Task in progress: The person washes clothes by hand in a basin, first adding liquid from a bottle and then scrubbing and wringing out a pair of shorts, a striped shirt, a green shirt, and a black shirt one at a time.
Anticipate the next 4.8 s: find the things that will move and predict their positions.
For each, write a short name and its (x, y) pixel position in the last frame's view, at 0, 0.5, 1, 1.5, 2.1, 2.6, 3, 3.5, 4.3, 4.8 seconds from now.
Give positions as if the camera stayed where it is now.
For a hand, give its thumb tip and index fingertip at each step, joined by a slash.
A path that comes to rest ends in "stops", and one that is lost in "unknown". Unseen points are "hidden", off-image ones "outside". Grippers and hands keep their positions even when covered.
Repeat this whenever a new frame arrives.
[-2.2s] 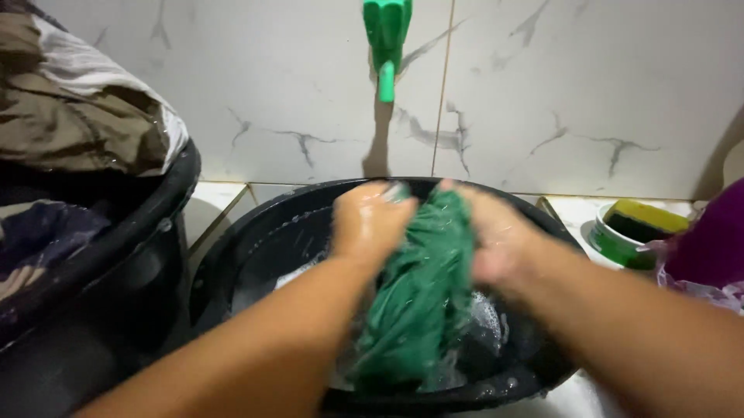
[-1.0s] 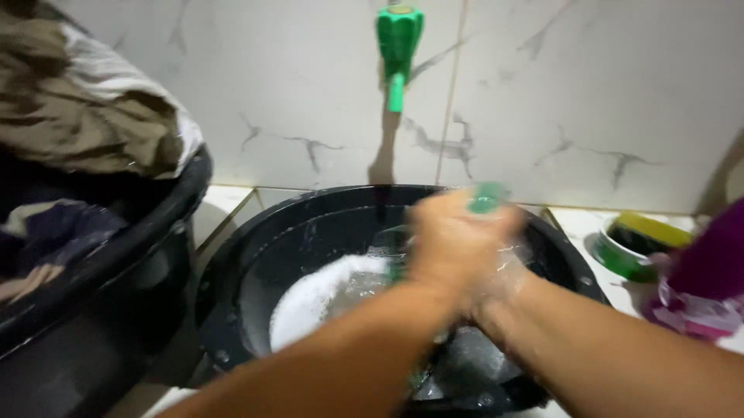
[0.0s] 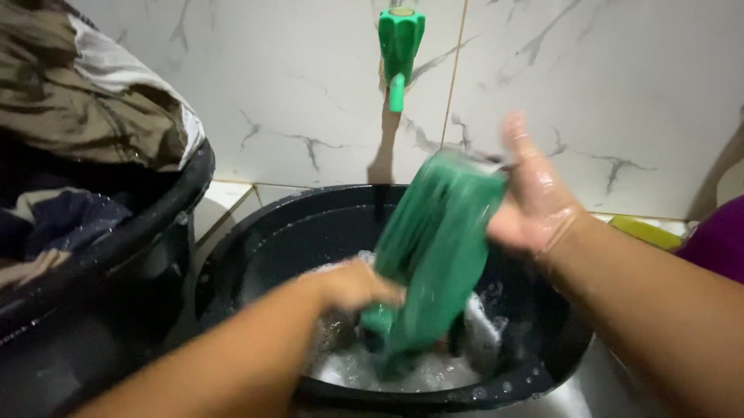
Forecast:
green shorts with black lining and orange trim: (432, 255) (418, 310) (430, 310) (448, 272) (420, 287) (430, 273) (412, 282) (420, 298) (402, 281) (422, 251)
left hand: (403, 314)/(399, 288) (464, 194)/(453, 206) (402, 279)/(386, 253) (457, 163)/(468, 178) (388, 236)/(365, 215) (371, 155)/(411, 154) (424, 192)/(410, 209) (391, 319)/(372, 241) (380, 205)/(372, 220) (309, 165)/(334, 175)
right hand: (490, 129)/(437, 173) (434, 169)/(416, 189) (487, 214)/(468, 254) (444, 223)/(424, 238) (510, 181)/(438, 215) (523, 169)/(456, 195) (418, 179)/(401, 208) (470, 180)/(414, 236) (437, 182)/(407, 212) (533, 165)/(488, 197)

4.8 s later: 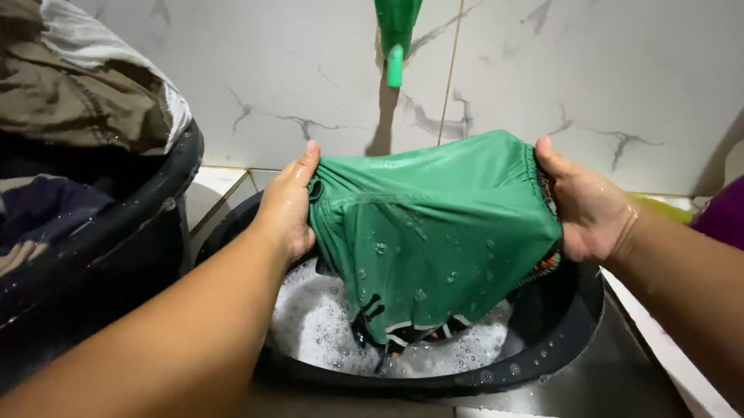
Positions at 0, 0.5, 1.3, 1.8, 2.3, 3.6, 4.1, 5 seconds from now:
green shorts with black lining and orange trim: (428, 232) (445, 223) (423, 219) (430, 236) (409, 262) (424, 248) (435, 230) (441, 298)
left hand: (309, 145)/(335, 156) (384, 271)/(380, 269) (364, 215)/(348, 191) (370, 196)/(390, 206) (413, 182)/(397, 194) (388, 193)/(376, 197) (382, 278)/(370, 266) (482, 210)/(467, 226)
right hand: (543, 141)/(495, 176) (534, 97)/(473, 133) (550, 119)/(460, 151) (558, 114)/(488, 128) (432, 158)/(419, 185) (471, 135)/(438, 165) (553, 101)/(474, 132) (446, 200)/(432, 226)

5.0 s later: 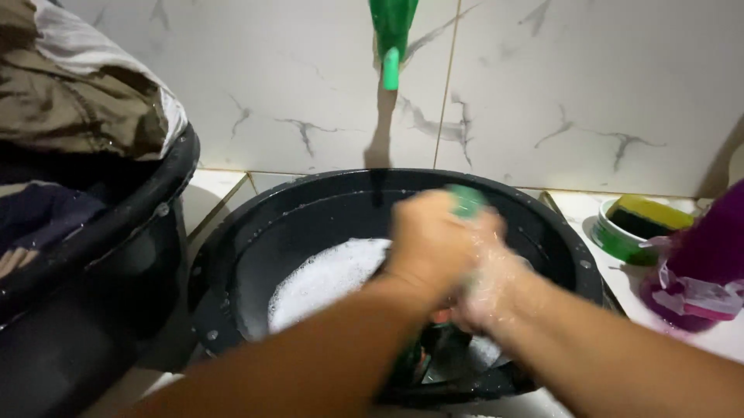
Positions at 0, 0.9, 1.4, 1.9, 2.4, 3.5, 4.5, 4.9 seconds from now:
green shorts with black lining and orange trim: (442, 302) (448, 265) (439, 242) (445, 220) (425, 283) (445, 255) (433, 245) (431, 293)
left hand: (483, 213)/(468, 229) (475, 149)/(479, 173) (391, 178)/(372, 186) (372, 247)/(379, 250) (469, 175)/(457, 186) (564, 171)/(539, 202) (402, 206)/(409, 211) (479, 193)/(462, 201)
right hand: (446, 203)/(433, 229) (477, 185)/(445, 191) (480, 127)/(440, 158) (585, 97)/(490, 119) (464, 179)/(450, 189) (438, 182)/(419, 199) (576, 138)/(483, 149) (438, 182)/(414, 203)

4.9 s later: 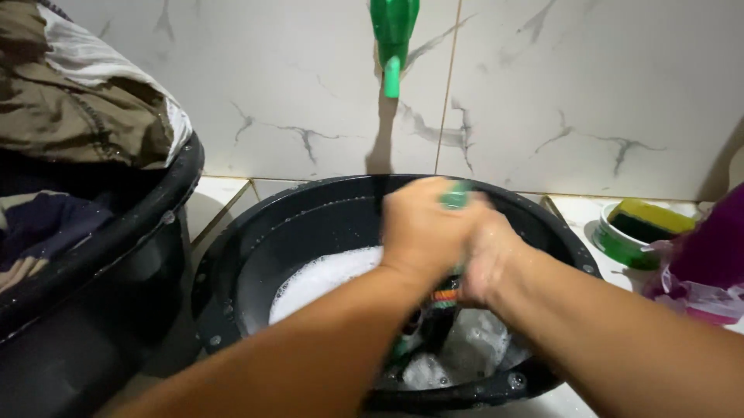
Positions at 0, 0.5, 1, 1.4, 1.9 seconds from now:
green shorts with black lining and orange trim: (436, 296) (445, 271) (454, 259) (421, 246) (468, 244)
left hand: (483, 197)/(466, 205) (458, 241)/(461, 214) (413, 117)/(427, 144) (336, 236)/(359, 263) (516, 125)/(521, 158)
right hand: (442, 186)/(419, 207) (471, 211)/(451, 186) (468, 237)/(457, 251) (509, 125)/(508, 131) (396, 260)/(382, 276)

